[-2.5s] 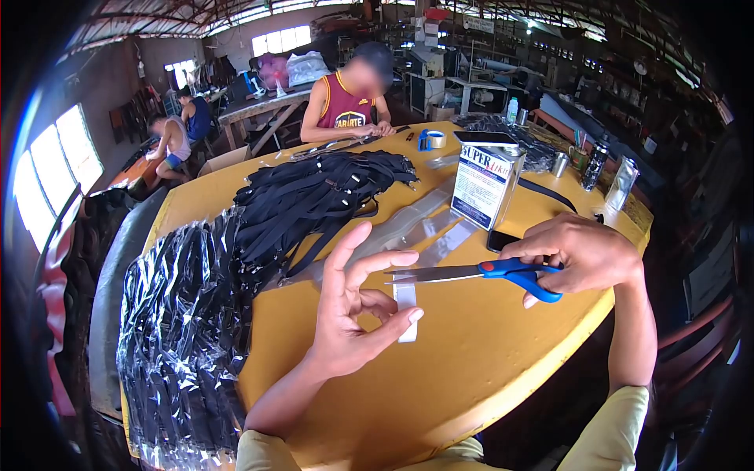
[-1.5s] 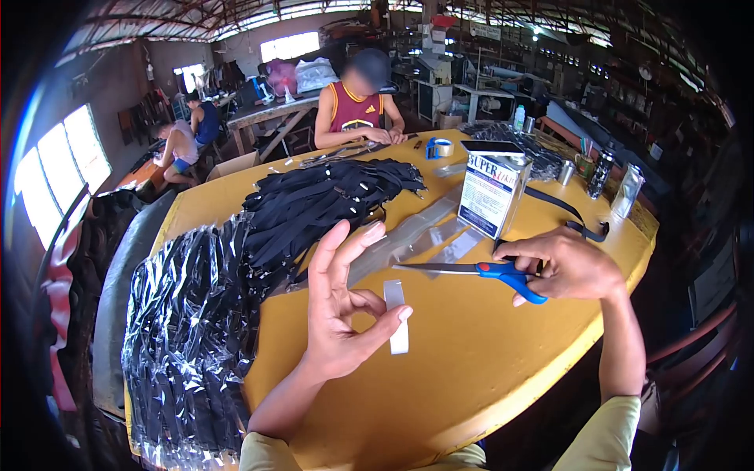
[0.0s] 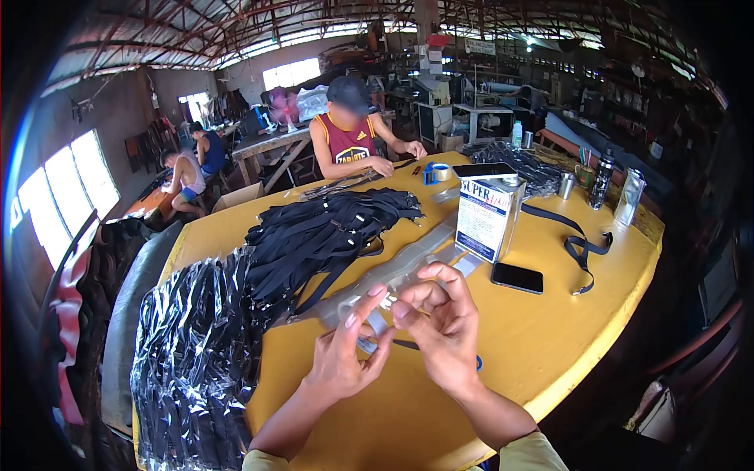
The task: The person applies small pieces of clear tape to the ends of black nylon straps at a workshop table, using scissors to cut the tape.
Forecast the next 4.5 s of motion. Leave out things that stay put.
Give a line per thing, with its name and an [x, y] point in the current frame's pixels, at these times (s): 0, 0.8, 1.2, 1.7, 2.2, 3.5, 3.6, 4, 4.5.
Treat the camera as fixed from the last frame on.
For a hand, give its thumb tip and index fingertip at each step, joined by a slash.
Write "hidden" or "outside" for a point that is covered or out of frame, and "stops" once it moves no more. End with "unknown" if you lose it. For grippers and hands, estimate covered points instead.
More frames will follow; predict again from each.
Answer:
roll of clear tape: [368, 325] [367, 315] [394, 327] [398, 324] [384, 322] [324, 332] [328, 333] [343, 320] [323, 315]
left hand: [389, 331]/[352, 301] [366, 312]/[306, 266] [392, 322]/[339, 272] [397, 321]/[348, 270] [382, 317]/[328, 268] [355, 343]/[265, 305] [358, 342]/[267, 302] [366, 343]/[298, 265] [348, 327]/[294, 256]
right hand: [399, 308]/[419, 270] [622, 336]/[630, 332] [625, 310]/[634, 310] [621, 308]/[632, 307] [621, 308]/[627, 312] [352, 323]/[328, 284] [351, 320]/[329, 289] [356, 306]/[342, 288] [357, 328]/[344, 313]

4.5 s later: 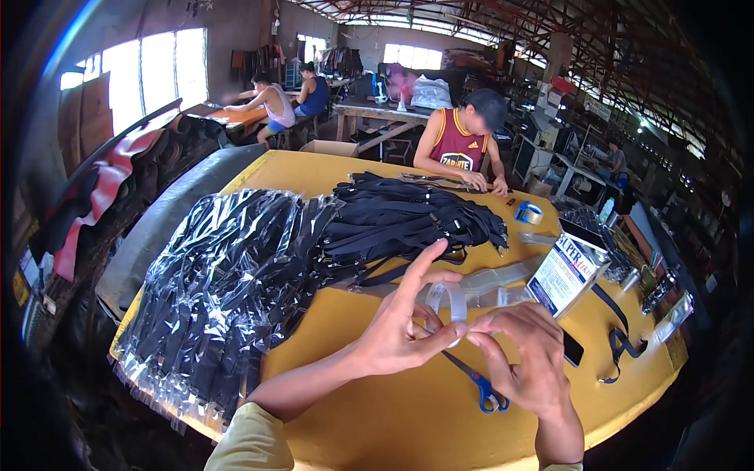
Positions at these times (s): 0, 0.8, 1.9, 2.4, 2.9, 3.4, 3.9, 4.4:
blue-handled scissors: [478, 379] [478, 379] [478, 380] [477, 379] [496, 381] [556, 340] [533, 337] [526, 336]
roll of clear tape: [448, 310] [449, 341] [451, 328] [452, 332] [446, 334] [450, 348] [455, 352] [455, 351]
left hand: [453, 328]/[439, 240] [459, 331]/[447, 257] [452, 328]/[438, 246] [453, 335]/[440, 246] [450, 341]/[435, 242] [450, 353]/[427, 241] [456, 358]/[440, 247] [456, 356]/[441, 248]
right hand: [478, 335]/[489, 319] [483, 303]/[495, 243] [494, 394]/[494, 379] [494, 398]/[494, 380] [517, 405]/[509, 386] [577, 393]/[577, 344] [581, 372]/[562, 336] [576, 368]/[556, 332]

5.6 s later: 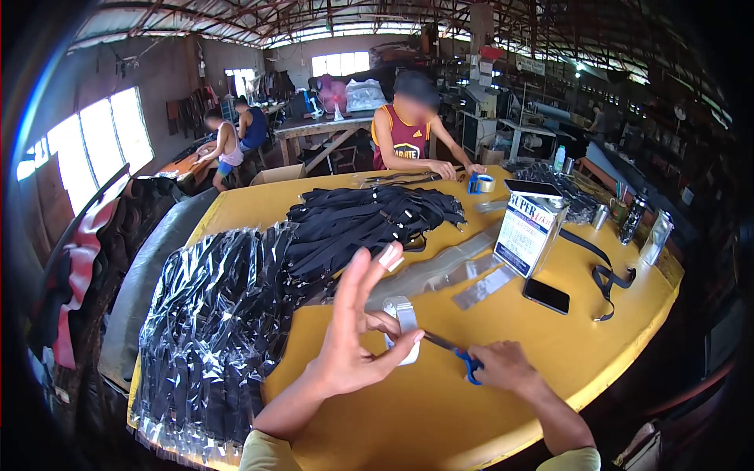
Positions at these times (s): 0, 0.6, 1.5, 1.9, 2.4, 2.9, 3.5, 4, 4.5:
blue-handled scissors: [457, 351] [434, 353] stops
roll of clear tape: [402, 330] [417, 322] [374, 288] [400, 293] [400, 293] [400, 291] [377, 302] [376, 295] [364, 276]
small piece of clear tape: [389, 256] [423, 276] [617, 362] [634, 347] [630, 346] hidden hidden hidden hidden
left hand: [414, 332]/[356, 244] [425, 331]/[393, 277] [370, 274]/[285, 215] [407, 277]/[329, 212] [400, 275]/[330, 210] [395, 277]/[320, 212] [398, 324]/[329, 265] [396, 320]/[325, 232] [381, 291]/[335, 220]
right hand: [475, 370]/[479, 353] [434, 290]/[442, 260] [618, 360]/[623, 361] [634, 345]/[638, 349] [631, 343]/[634, 351] [660, 351]/[654, 359] [423, 299]/[419, 262] [396, 281]/[386, 255] [403, 297]/[390, 278]

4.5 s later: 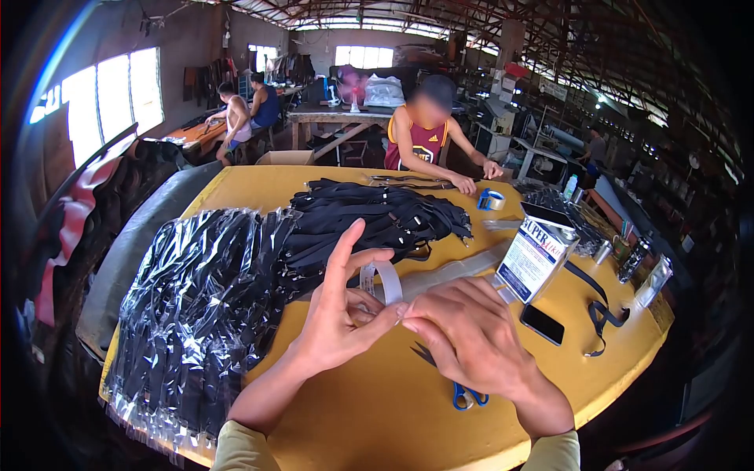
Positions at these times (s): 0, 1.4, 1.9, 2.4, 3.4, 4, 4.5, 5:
blue-handled scissors: [459, 389] [452, 373] [455, 376] [522, 316] [493, 319] [492, 310] [444, 375] [440, 378]
roll of clear tape: [382, 291] [400, 335] [393, 333] [396, 337] hidden [392, 351] [386, 335] [414, 345]
left hand: [393, 307]/[356, 222] [405, 336]/[394, 250] [401, 337]/[378, 242] [403, 345]/[371, 236] unknown
right hand: [423, 320]/[416, 300] [475, 391]/[472, 378] [476, 393]/[469, 369] [549, 366]/[537, 315] [537, 349]/[516, 309] [528, 354]/[512, 310] [464, 395]/[465, 382] [445, 309]/[454, 279]

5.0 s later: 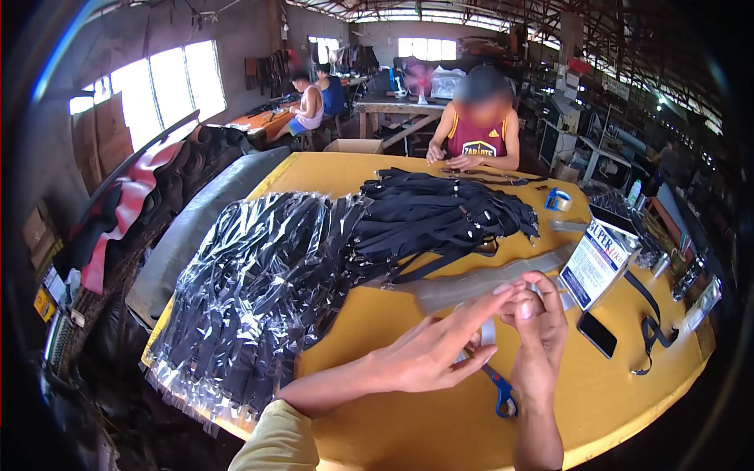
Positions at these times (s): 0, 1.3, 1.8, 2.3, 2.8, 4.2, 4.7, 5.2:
roll of clear tape: [481, 338] [486, 336] [490, 331] [453, 290] hidden [449, 294] [499, 325] [483, 334]
small piece of clear tape: hidden [510, 299] [513, 294] [597, 372] [647, 416] hidden hidden hidden
left hand: [487, 350]/[504, 277] [488, 350]/[510, 283] [492, 346]/[509, 277] [442, 279]/[413, 208] [447, 263]/[394, 173] [446, 277]/[386, 178] [479, 331]/[452, 250] [482, 355]/[494, 302]
right hand: [515, 305]/[526, 275] [516, 315]/[533, 278] [513, 308]/[535, 279] [601, 378]/[616, 366] [651, 414]/[653, 420] [664, 420]/[665, 424] [569, 333]/[582, 306] [499, 331]/[503, 282]

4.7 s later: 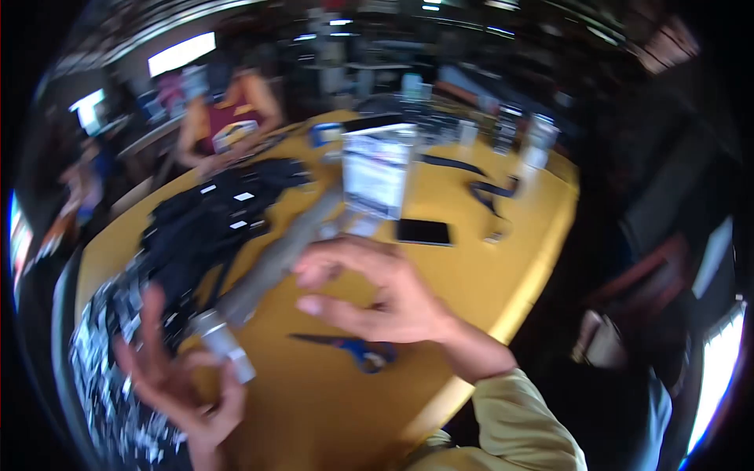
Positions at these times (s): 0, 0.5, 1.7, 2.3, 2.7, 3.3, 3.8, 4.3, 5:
blue-handled scissors: [348, 345] [348, 345] [348, 345] [348, 345] [348, 345] [345, 343] [367, 327] [378, 278] [351, 283]
roll of clear tape: [224, 346] [206, 371] [202, 335] [217, 347] [245, 363] [224, 360] [223, 366] [239, 365] [239, 366]
left hand: [223, 358]/[112, 326] [246, 376]/[140, 369] [239, 345]/[157, 273] [240, 341]/[162, 284] [255, 353]/[167, 284] [237, 354]/[150, 285] [235, 357]/[138, 288] [249, 362]/[151, 289] [252, 363]/[154, 291]
right hand: [315, 301]/[307, 264] [229, 353]/[188, 308] [277, 357]/[216, 339] [235, 314]/[185, 252] [237, 296]/[200, 191] [363, 357]/[348, 337] [392, 339]/[373, 318] [428, 324]/[393, 268] [405, 318]/[365, 272]

